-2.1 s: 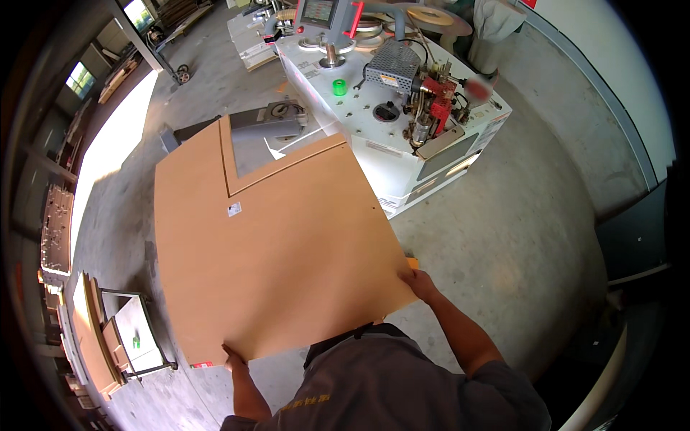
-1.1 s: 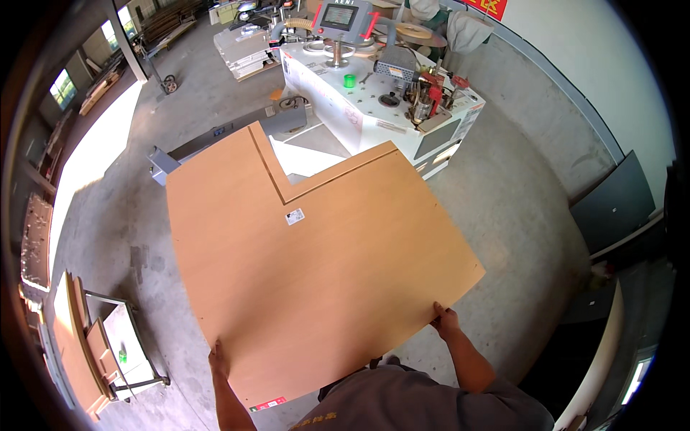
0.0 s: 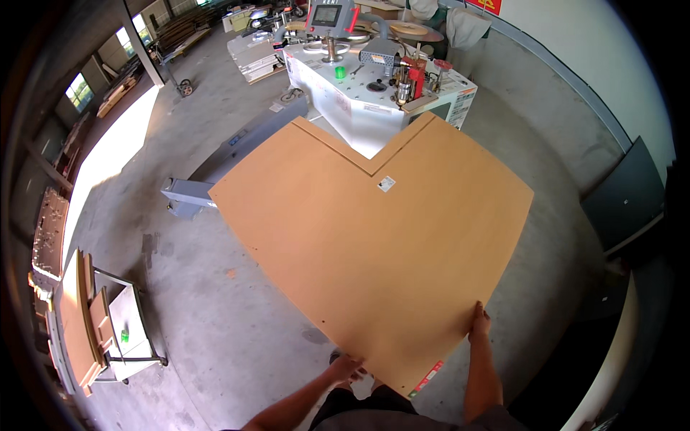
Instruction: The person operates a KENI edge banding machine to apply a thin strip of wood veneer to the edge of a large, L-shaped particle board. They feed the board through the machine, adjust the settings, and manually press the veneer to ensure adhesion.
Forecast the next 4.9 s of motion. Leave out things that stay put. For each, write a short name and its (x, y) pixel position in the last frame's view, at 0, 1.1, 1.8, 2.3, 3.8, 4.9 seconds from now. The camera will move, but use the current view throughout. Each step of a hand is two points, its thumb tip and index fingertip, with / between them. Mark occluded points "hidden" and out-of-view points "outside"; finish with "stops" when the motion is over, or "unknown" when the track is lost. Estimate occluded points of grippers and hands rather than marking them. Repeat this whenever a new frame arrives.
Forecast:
large L-shaped particle board: (377, 248) (447, 217) (453, 188) (455, 179) (477, 182) (479, 168)
left hand: (356, 357)/(359, 357) (397, 169)/(396, 151) (397, 129)/(389, 133) (375, 124)/(367, 118) (393, 110)/(391, 110) (424, 124)/(422, 116)
right hand: (478, 300)/(473, 304) (448, 206)/(461, 191) (468, 194)/(477, 180) (472, 187)/(479, 173) (501, 177)/(502, 162) (495, 173)/(498, 160)

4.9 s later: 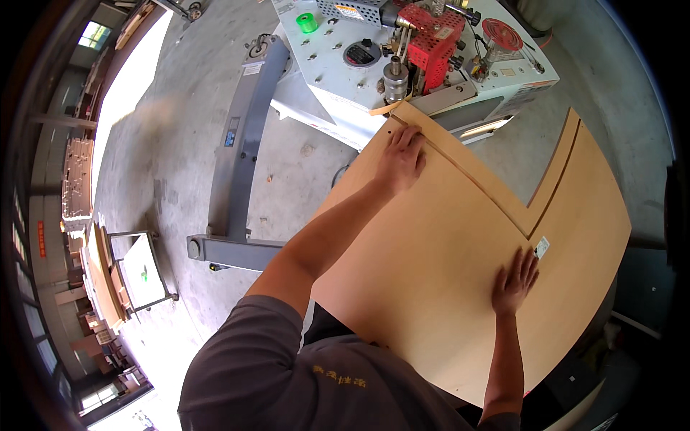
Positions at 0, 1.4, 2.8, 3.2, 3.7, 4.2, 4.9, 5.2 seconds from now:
large L-shaped particle board: (474, 269) (469, 250) (445, 241) (443, 245) (427, 237) (424, 228) (422, 226) (417, 232)
thin wood veneer strip: (383, 109) (382, 84) (375, 88) (367, 85) (365, 81) stops
left hand: (423, 156)/(424, 141) (393, 122)/(382, 95) (358, 82)/(351, 78) (349, 78)/(336, 71) (375, 94)/(382, 87) (349, 108)/(349, 87) (338, 107)/(333, 89) (333, 97)/(332, 78)
right hand: (504, 269)/(522, 250) (496, 255)/(515, 235) (480, 255)/(500, 234) (475, 254)/(496, 235) (465, 255)/(488, 236) (461, 250)/(482, 229) stops

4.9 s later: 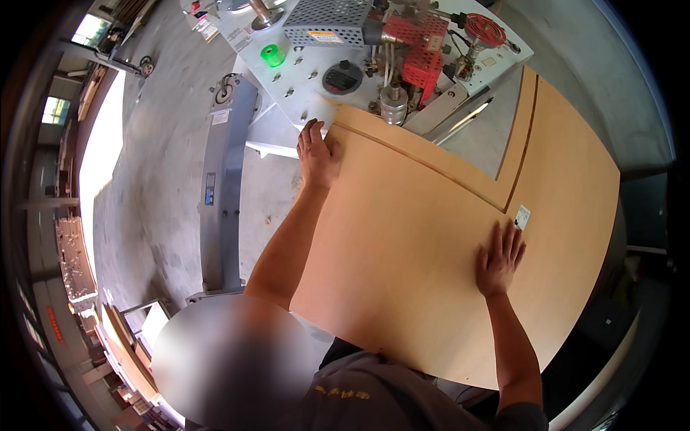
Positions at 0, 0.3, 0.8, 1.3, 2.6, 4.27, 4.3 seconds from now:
large L-shaped particle board: (447, 242) (445, 250) (429, 238) (409, 229) hidden (403, 241) (401, 238)
thin wood veneer strip: (350, 107) (350, 107) (358, 111) (351, 107) (328, 114) (423, 277) (441, 354)
left hand: (330, 142)/(320, 123) (323, 132)/(317, 112) (349, 117)/(347, 105) (335, 107)/(335, 92) (295, 119)/(295, 116) (407, 364)/(413, 338) (398, 375)/(400, 351)
right hand: (484, 249)/(500, 224) (483, 250)/(497, 226) (476, 248)/(493, 224) (457, 253)/(479, 231) unknown

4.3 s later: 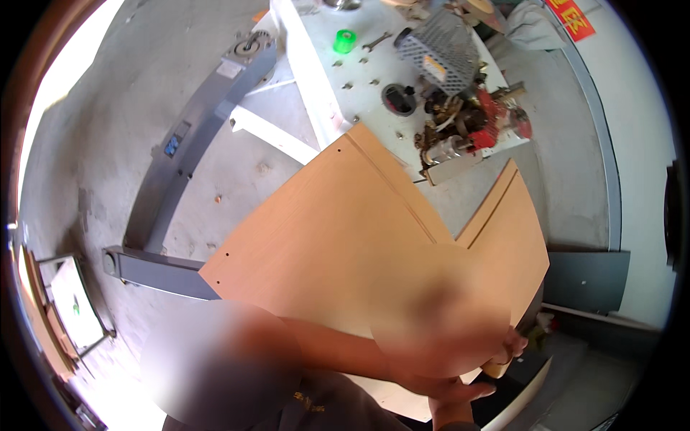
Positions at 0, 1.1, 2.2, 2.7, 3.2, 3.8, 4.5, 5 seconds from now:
large L-shaped particle board: (383, 264) (400, 283) stops
thin wood veneer strip: (494, 366) outside outside (413, 430) (405, 416) (407, 427) (354, 321) (358, 377)
right hand: (431, 294)/(448, 279) (447, 369)/(417, 360) (450, 403)/(453, 365) (444, 403)/(412, 379) (436, 408)/(403, 362) (412, 412)/(413, 411) (442, 345)/(436, 331) (431, 417)/(420, 419)

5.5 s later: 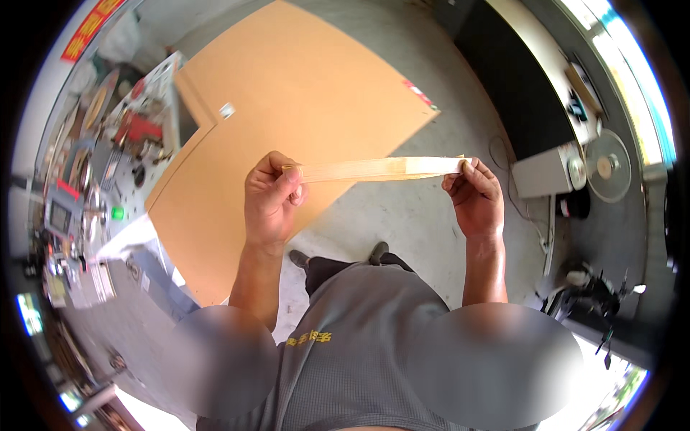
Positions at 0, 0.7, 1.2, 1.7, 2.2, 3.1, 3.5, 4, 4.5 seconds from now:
thin wood veneer strip: (379, 169) (507, 99) (488, 47) (458, 10) outside hidden hidden hidden hidden
left hand: (293, 168)/(289, 173) (460, 81)/(455, 70) (447, 32)/(445, 32) (409, 84)/(411, 87) (373, 47)/(376, 55) outside outside (526, 17)/(528, 24) (579, 112)/(580, 116)
right hand: (469, 162)/(461, 170) (546, 111)/(544, 107) (519, 52)/(516, 49) (478, 18)/(465, 17) outside outside outside (537, 34)/(547, 46) (476, 75)/(468, 84)

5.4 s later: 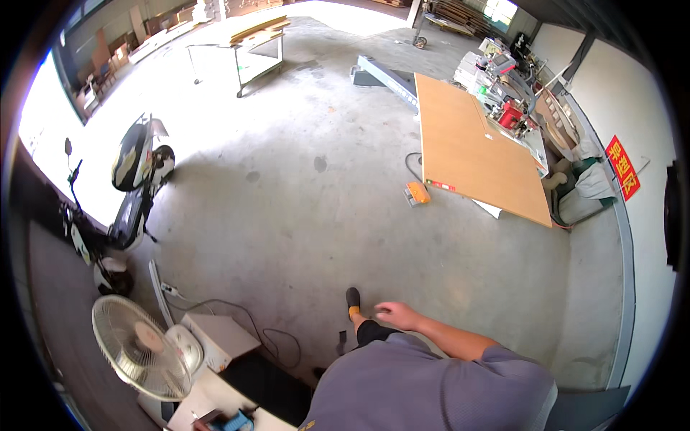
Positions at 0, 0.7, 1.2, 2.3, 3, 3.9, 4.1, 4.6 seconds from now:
large L-shaped particle board: (472, 149) (472, 149) (472, 149) (459, 149) stops
flat metal scraper blade: (382, 311) (348, 154) (398, 92) (492, 112) (502, 130) (502, 127) (499, 124) (498, 118)
left hand: (197, 405)/(198, 405) (329, 155)/(330, 156) (393, 84)/(397, 83) (491, 110)/(491, 113) (500, 128)/(500, 129) (499, 124)/(499, 127) (497, 122)/(496, 125) (496, 116)/(495, 119)
right hand: (378, 318)/(376, 307) (365, 150)/(364, 158) (402, 95)/(400, 100) (476, 140)/(488, 150) stops

